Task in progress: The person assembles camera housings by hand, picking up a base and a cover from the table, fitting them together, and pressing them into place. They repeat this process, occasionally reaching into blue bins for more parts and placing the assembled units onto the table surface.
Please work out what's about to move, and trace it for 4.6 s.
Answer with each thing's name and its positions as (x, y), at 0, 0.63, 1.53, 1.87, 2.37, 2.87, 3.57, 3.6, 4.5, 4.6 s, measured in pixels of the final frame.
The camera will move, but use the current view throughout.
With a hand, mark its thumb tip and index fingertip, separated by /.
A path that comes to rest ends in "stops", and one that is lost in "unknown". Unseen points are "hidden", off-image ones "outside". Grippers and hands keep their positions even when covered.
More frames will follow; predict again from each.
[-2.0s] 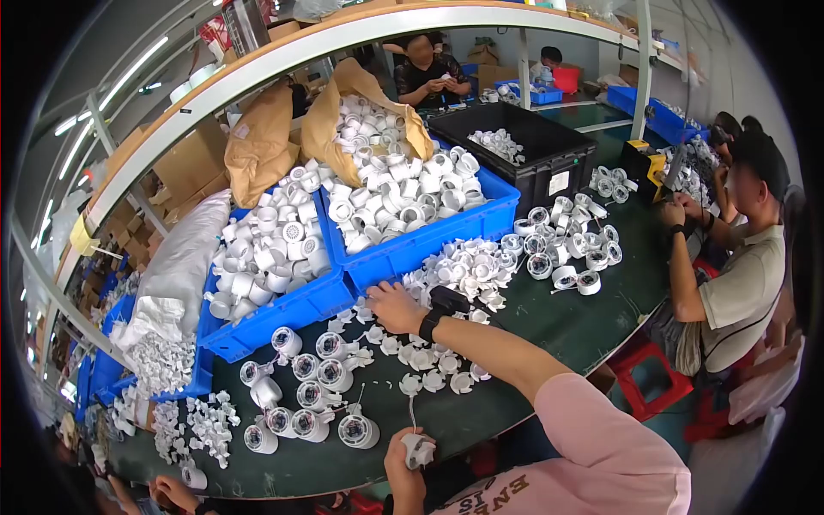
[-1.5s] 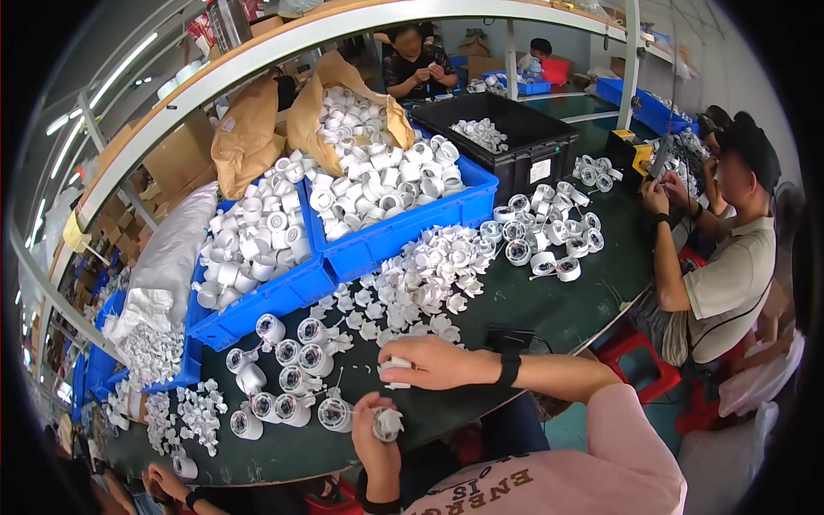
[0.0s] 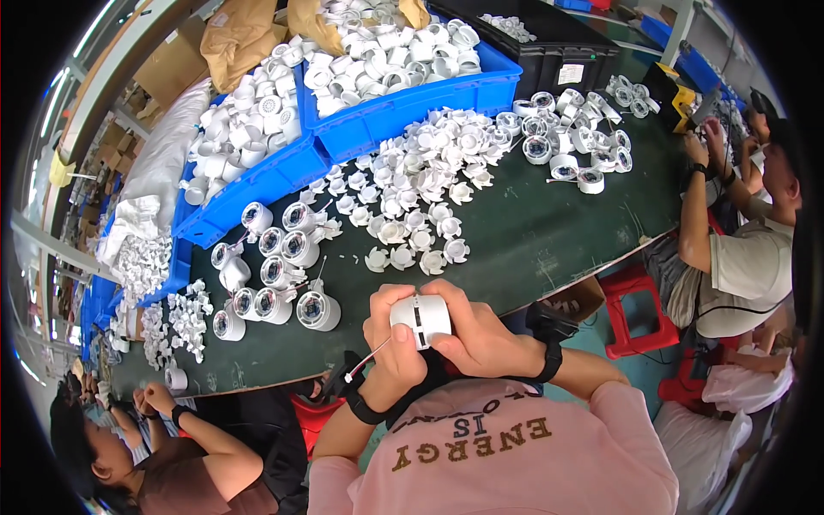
white camera module with wire and clawed insert: (404, 323) (468, 294) (517, 276) (521, 277) (518, 268) (498, 315) (504, 313) (502, 315) (464, 332) (456, 303)
white plastic ring cover: (434, 319) (475, 276) (501, 270) (503, 269) (480, 267) hidden hidden hidden hidden hidden
white outer camera housing with bracket: hidden hidden hidden (259, 129) (463, 297) (472, 336) (470, 314) (467, 317) (445, 339) (439, 307)
left hand: (404, 320)/(406, 285) (461, 325)/(450, 267) (278, 153)/(272, 152) (264, 136)/(261, 128) (422, 312)/(434, 299) (443, 335)/(463, 315) (454, 314)/(450, 278) (456, 320)/(450, 282) (452, 354)/(442, 313) (441, 315)/(430, 278)
right hand: (431, 340)/(427, 286) (468, 299)/(476, 252) (478, 290)/(518, 258) (481, 291)/(520, 258) (495, 293)/(497, 245) (487, 337)/(471, 290) (488, 356)/(498, 278) (488, 360)/(496, 282) (457, 366)/(457, 303) (452, 332)/(458, 290)

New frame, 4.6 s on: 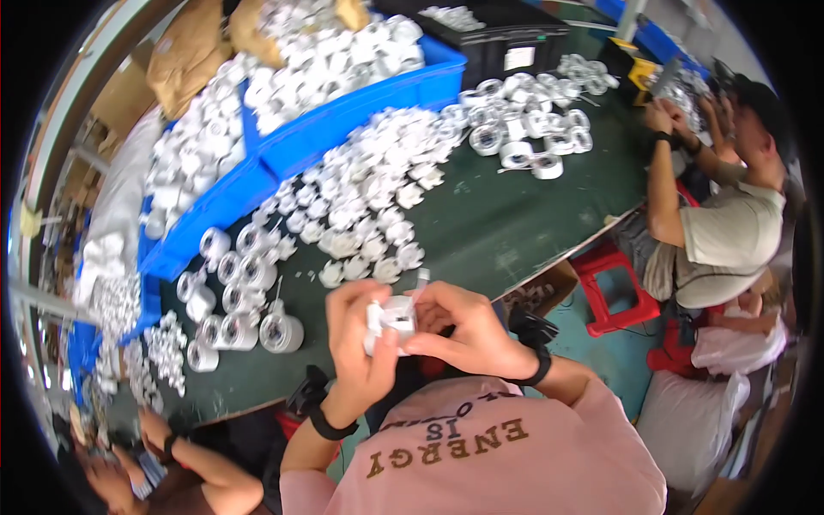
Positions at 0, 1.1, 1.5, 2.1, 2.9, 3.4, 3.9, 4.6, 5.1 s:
white camera module with wire and clawed insert: (404, 318) (293, 340) (280, 322) stops
white outer camera housing with bracket: (389, 323) (292, 341) (286, 324) stops
white camera module with wire: hidden (467, 175) (474, 185) (481, 194) (380, 330) (376, 368) (347, 331) (377, 353) (380, 368)
white clawed plastic insert: hidden hidden (463, 200) (473, 205) (380, 342) (384, 361) (364, 330) (393, 349) hidden
white plastic ring cover: hidden hidden hidden hidden hidden (400, 69) (390, 306) (416, 345) (407, 362)
assembled white camera unit: (281, 332) (257, 322) (254, 309) stops
left hand: (393, 330)/(377, 293) (299, 334)/(289, 325) (280, 376)/(264, 363) (337, 342)/(337, 334) (407, 330)/(374, 295) (399, 366)/(387, 336) (311, 328)/(339, 294) (355, 341)/(385, 322) (365, 361)/(385, 330)
right hand: (408, 345)/(410, 301) (459, 194)/(458, 154) (471, 193)/(465, 161) (485, 200)/(472, 173) (395, 313)/(378, 300) (391, 68)/(411, 67) (405, 325)/(385, 266) (414, 371)/(395, 331) (404, 388)/(387, 329)

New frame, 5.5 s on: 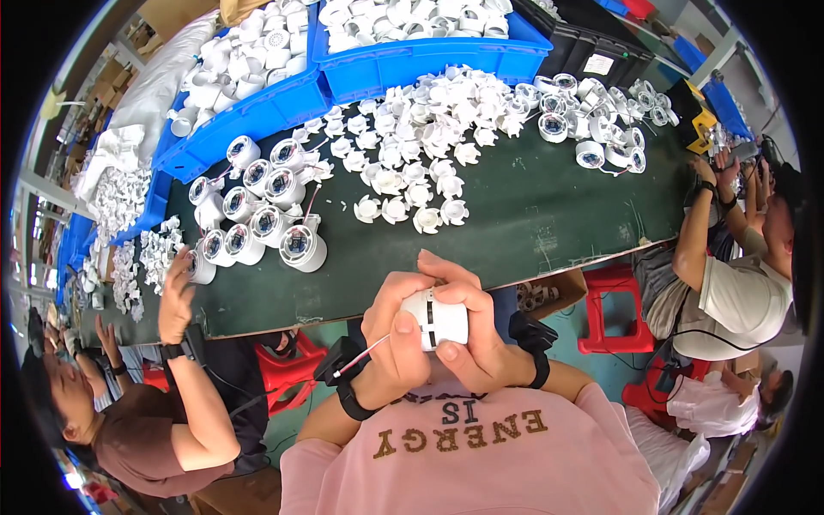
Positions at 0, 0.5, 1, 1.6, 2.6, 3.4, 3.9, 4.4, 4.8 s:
white camera module with wire: (417, 321) (396, 244) (523, 248) (518, 236) (491, 273) (403, 271) (312, 253) (302, 237) (302, 237)
white plastic ring cover: (448, 321) (415, 238) (530, 234) (510, 218) hidden hidden hidden hidden hidden
white outer camera housing with bracket: hidden hidden hidden hidden (448, 270) (394, 265) (311, 253) (306, 242) (306, 242)
white camera module with wire: hidden hidden hidden hidden (603, 155) (603, 155) (566, 155) (514, 166) (536, 171)
white clawed plastic insert: hidden hidden hidden hidden hidden hidden hidden (505, 187) (524, 185)
left hand: (407, 314)/(425, 281) (391, 239)/(399, 220) (298, 76)/(292, 64) (273, 86)/(267, 86) (430, 302)/(431, 214) (410, 270)/(393, 244) (315, 242)/(310, 235) (301, 286)/(291, 271) (463, 292)/(461, 258)
right hand: (439, 352)/(438, 290) (427, 285)/(433, 217) (502, 246)/(538, 214) (492, 240)/(530, 208) (464, 317)/(486, 229) (460, 278)/(471, 227) (552, 156)/(580, 135) (511, 172)/(516, 144) (540, 174)/(540, 149)

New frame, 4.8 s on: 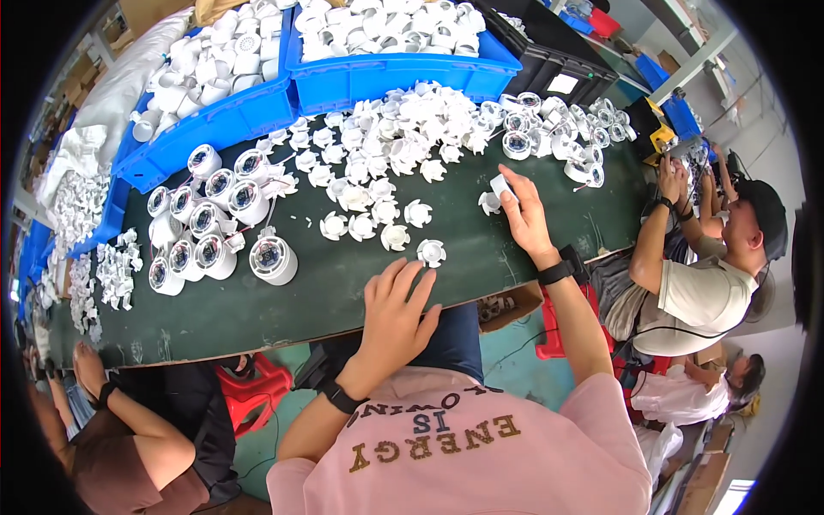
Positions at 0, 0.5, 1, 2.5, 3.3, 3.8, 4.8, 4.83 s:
white camera module with wire: (503, 189) (500, 191) (448, 217) (373, 305) (402, 341) (420, 348) (424, 253) (424, 256)
white clawed plastic insert: (489, 202) (491, 199) (428, 219) hidden hidden hidden hidden hidden
white plastic ring cover: hidden hidden hidden (405, 290) (406, 323) (419, 334) (403, 250) (401, 253)
left hand: (432, 309)/(431, 276) (445, 287)/(434, 245) (405, 275)/(436, 286) (368, 274)/(380, 269) (372, 314)/(381, 287) (384, 324)/(393, 294) (372, 228)/(411, 233) (367, 226)/(403, 229)
right hand: (505, 192)/(505, 167) (494, 204)/(490, 179) (457, 225)/(454, 193) (411, 303)/(399, 255) (393, 350)/(398, 286) (401, 362)/(413, 293) (403, 287)/(425, 227) (403, 289)/(422, 229)

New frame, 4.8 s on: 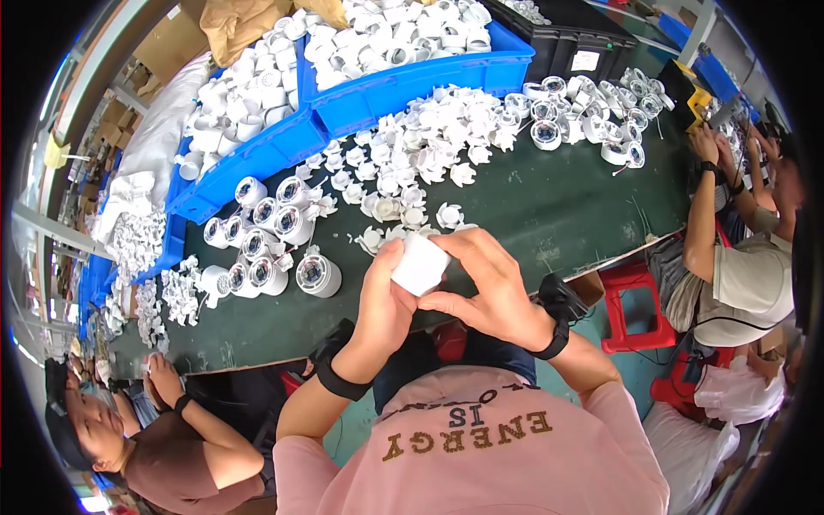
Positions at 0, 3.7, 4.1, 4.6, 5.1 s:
white camera module with wire: (409, 273) (493, 270) (510, 271) (462, 273) (443, 338)
white plastic ring cover: (425, 263) (484, 253) (495, 261) hidden hidden
white outer camera housing with bracket: hidden hidden (274, 100) (418, 300) (410, 344)
right hand: (427, 297)/(438, 239) (476, 279)/(503, 246) (487, 285)/(514, 248) (458, 310)/(452, 242) (444, 383)/(427, 306)

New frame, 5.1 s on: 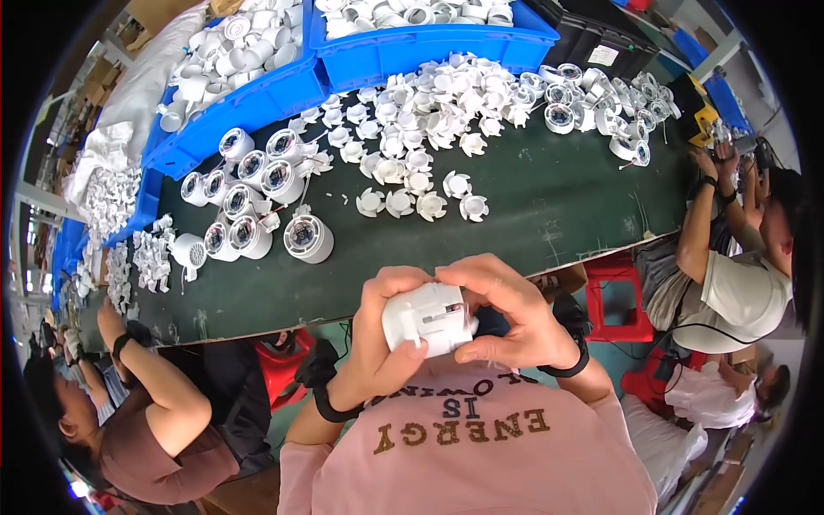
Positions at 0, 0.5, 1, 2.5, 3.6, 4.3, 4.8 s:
white camera module with wire: (460, 315) (462, 316) (312, 296) (256, 269) stops
white outer camera housing with bracket: (422, 321) (431, 314) (308, 294) (260, 271) stops
white camera module with wire: (559, 118) (559, 118) (563, 119) (535, 178) (373, 296) (397, 232) (392, 263)
white clawed plastic insert: hidden hidden hidden (523, 189) (383, 285) (409, 230) hidden
white plastic ring cover: hidden hidden hidden hidden (428, 17) (422, 217) (422, 260)
left hand: (422, 340)/(413, 281) (425, 313)/(429, 276) (319, 298)/(307, 272) (441, 294)/(440, 287) (355, 263)/(368, 265) (368, 208)/(403, 212) (379, 244)/(404, 231)
right hand: (454, 364)/(442, 278) (447, 353)/(444, 272) (546, 140)/(555, 108) (538, 187)/(536, 157) (435, 19)/(424, 15) (437, 242)/(419, 181) (421, 288)/(424, 226)

